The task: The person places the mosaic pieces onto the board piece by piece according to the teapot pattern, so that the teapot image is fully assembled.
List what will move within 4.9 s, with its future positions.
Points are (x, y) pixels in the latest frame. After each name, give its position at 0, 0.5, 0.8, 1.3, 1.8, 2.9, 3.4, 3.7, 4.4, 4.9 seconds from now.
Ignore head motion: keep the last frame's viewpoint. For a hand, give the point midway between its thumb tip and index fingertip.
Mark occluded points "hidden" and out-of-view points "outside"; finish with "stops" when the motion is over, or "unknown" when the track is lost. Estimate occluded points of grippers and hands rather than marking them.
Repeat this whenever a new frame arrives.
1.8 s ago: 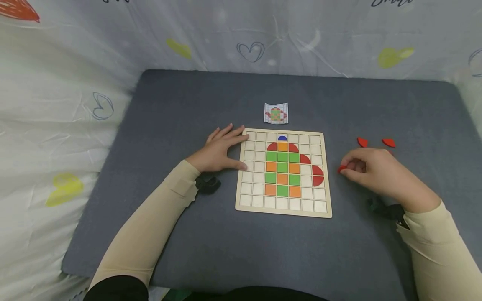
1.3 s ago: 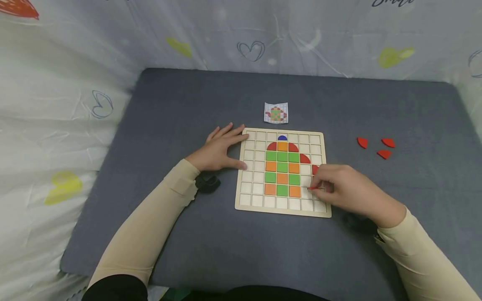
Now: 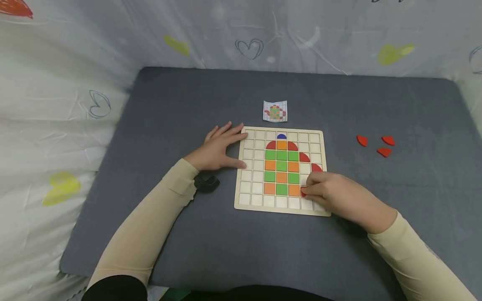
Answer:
red quarter-circle mosaic piece: (362, 140) (362, 140) (362, 140) (363, 141) (363, 141) (301, 138) (273, 148) (267, 152) (258, 163) (252, 164)
right hand: (302, 199) (302, 198) (306, 190) (346, 151) (361, 140) (298, 143) (274, 150) (266, 149) (255, 165) (249, 166)

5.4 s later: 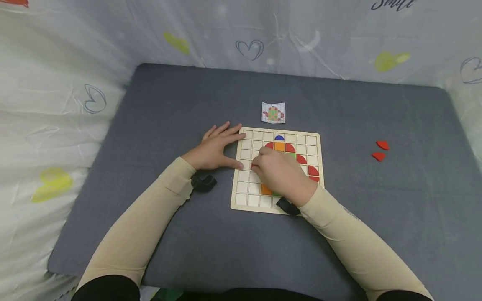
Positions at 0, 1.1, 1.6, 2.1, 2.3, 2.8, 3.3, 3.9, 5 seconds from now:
red quarter-circle mosaic piece: (379, 156) (379, 156) (379, 156) (380, 155) (380, 155) (374, 155) (355, 153) (299, 148) (246, 164)
right hand: (252, 170) (306, 142) (358, 139) (373, 149) (375, 152) (371, 155) (353, 155) (299, 149) (243, 161)

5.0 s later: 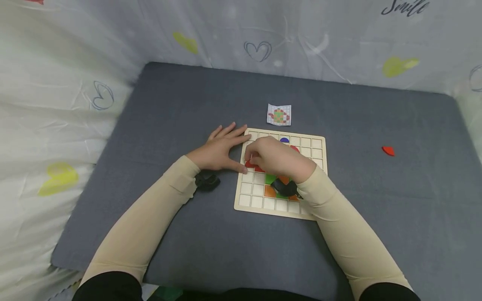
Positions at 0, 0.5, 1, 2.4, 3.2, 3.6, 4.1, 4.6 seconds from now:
red quarter-circle mosaic piece: (389, 150) (389, 150) (389, 150) (389, 150) (390, 150) (390, 149) (376, 143) (354, 144)
right hand: (247, 161) (246, 164) (248, 164) (322, 147) (383, 142) (385, 147) (372, 143) (353, 143)

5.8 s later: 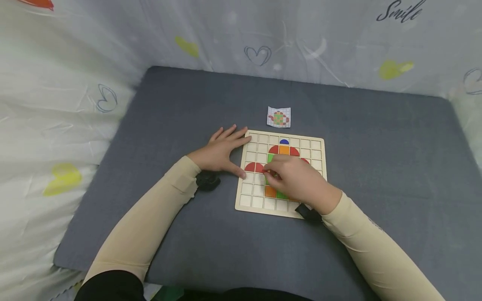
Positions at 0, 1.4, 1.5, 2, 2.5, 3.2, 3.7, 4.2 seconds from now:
red quarter-circle mosaic piece: (265, 171) (257, 178) (257, 178) stops
right hand: (265, 175) (256, 184) (255, 184) (257, 182) (261, 185) (262, 182) (280, 168) (298, 154)

